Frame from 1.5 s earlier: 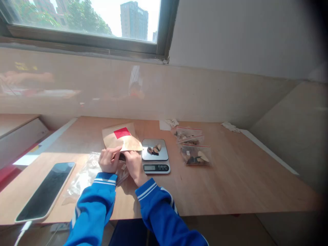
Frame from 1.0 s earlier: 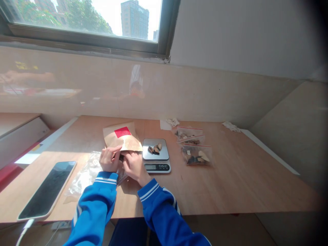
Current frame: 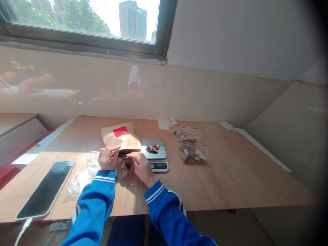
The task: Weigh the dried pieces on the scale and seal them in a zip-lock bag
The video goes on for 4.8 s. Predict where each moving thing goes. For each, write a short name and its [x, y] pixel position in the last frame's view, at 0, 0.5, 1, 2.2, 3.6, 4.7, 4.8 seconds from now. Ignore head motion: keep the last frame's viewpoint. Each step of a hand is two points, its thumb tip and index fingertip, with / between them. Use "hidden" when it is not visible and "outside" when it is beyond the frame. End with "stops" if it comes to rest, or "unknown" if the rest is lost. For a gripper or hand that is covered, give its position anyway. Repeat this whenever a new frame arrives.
right hand: [135, 160]/[127, 156] [166, 154]/[163, 148] [163, 154]/[159, 151] [128, 169]/[121, 167] [129, 161]/[124, 156] stops

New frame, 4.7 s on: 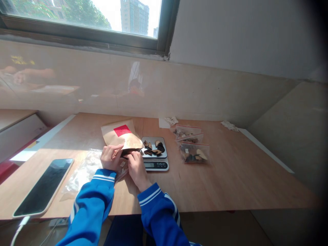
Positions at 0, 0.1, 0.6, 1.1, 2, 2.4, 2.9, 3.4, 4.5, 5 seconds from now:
left hand: [121, 150]/[122, 146] [121, 149]/[122, 146] [121, 148]/[122, 145] [122, 149]/[123, 146] [122, 149]/[123, 146] [119, 148]/[121, 146] [116, 147]/[118, 145] [119, 148]/[120, 146] [112, 148]/[113, 145] [111, 149]/[114, 145]
right hand: [130, 159]/[124, 156] [131, 158]/[124, 156] [159, 151]/[160, 146] [165, 141]/[163, 138] [159, 146]/[154, 144] [122, 158]/[117, 155] unknown

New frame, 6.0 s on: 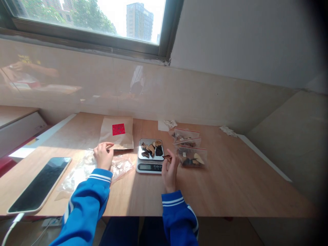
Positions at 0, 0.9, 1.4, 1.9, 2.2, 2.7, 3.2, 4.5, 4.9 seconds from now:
clear zip-lock bag with red strip: [121, 167] [121, 167] [121, 167] [121, 167] [121, 167] [123, 168] [117, 174] [119, 169] [119, 169]
left hand: [110, 149]/[113, 146] [111, 149]/[113, 146] [111, 149]/[113, 146] [109, 149]/[113, 145] [106, 150]/[111, 145] [119, 163]/[126, 163] [113, 176]/[116, 174] [121, 182]/[124, 177] [120, 183]/[124, 178]
right hand: [166, 160]/[167, 151] [158, 159]/[155, 157] [168, 159]/[163, 153] [170, 159]/[164, 156] [170, 160]/[165, 156] [170, 163]/[168, 157] [172, 162]/[170, 157] [172, 161]/[170, 159] [183, 171]/[180, 169]

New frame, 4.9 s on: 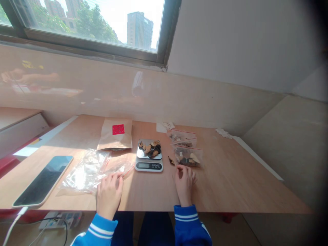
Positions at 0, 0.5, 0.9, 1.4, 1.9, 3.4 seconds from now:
clear zip-lock bag with red strip: [118, 168] [118, 168] [119, 168] [119, 169] [119, 169] [125, 172]
single brown dried slice: [172, 161] [171, 161] [180, 169] stops
left hand: [120, 180]/[123, 176] [120, 178]/[121, 174] [121, 179]/[123, 176] [122, 180]/[124, 176] [122, 180]/[124, 177] [110, 179]/[114, 172]
right hand: [179, 170]/[177, 168] [174, 172]/[170, 169] [164, 165]/[164, 158] [160, 160]/[159, 156] [145, 159]/[141, 158] [144, 168]/[140, 171]

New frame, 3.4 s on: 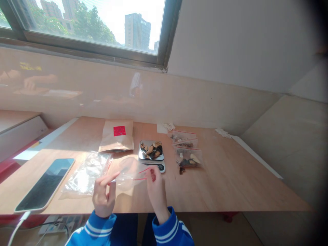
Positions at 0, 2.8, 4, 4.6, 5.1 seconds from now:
clear zip-lock bag with red strip: [128, 174] [127, 152] [129, 151] stops
left hand: [114, 181]/[118, 174] [115, 152]/[118, 147] [117, 151]/[122, 146] stops
right hand: [147, 169]/[144, 172] [163, 162]/[157, 161] [149, 162]/[148, 157] [146, 168]/[144, 165] [143, 153]/[141, 152]

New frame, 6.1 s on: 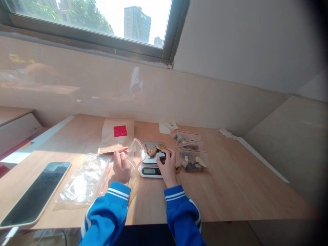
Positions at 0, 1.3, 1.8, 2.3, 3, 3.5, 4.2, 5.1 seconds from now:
bunch of dried pieces: [156, 151] [152, 151] [153, 155] [154, 148] [137, 161] [135, 162] [134, 162] [138, 166]
left hand: [122, 154]/[126, 150] [121, 153]/[126, 150] [121, 154]/[126, 150] [121, 153]/[126, 150] [121, 153]/[126, 150] [119, 153]/[124, 150] [120, 152]/[125, 150] [123, 161]/[130, 157]
right hand: [161, 156]/[161, 151] [152, 149]/[155, 143] [150, 155]/[153, 151] [151, 147]/[151, 146] [149, 144]/[143, 142] [145, 151]/[143, 145] [144, 147]/[143, 138] [144, 170]/[147, 163]

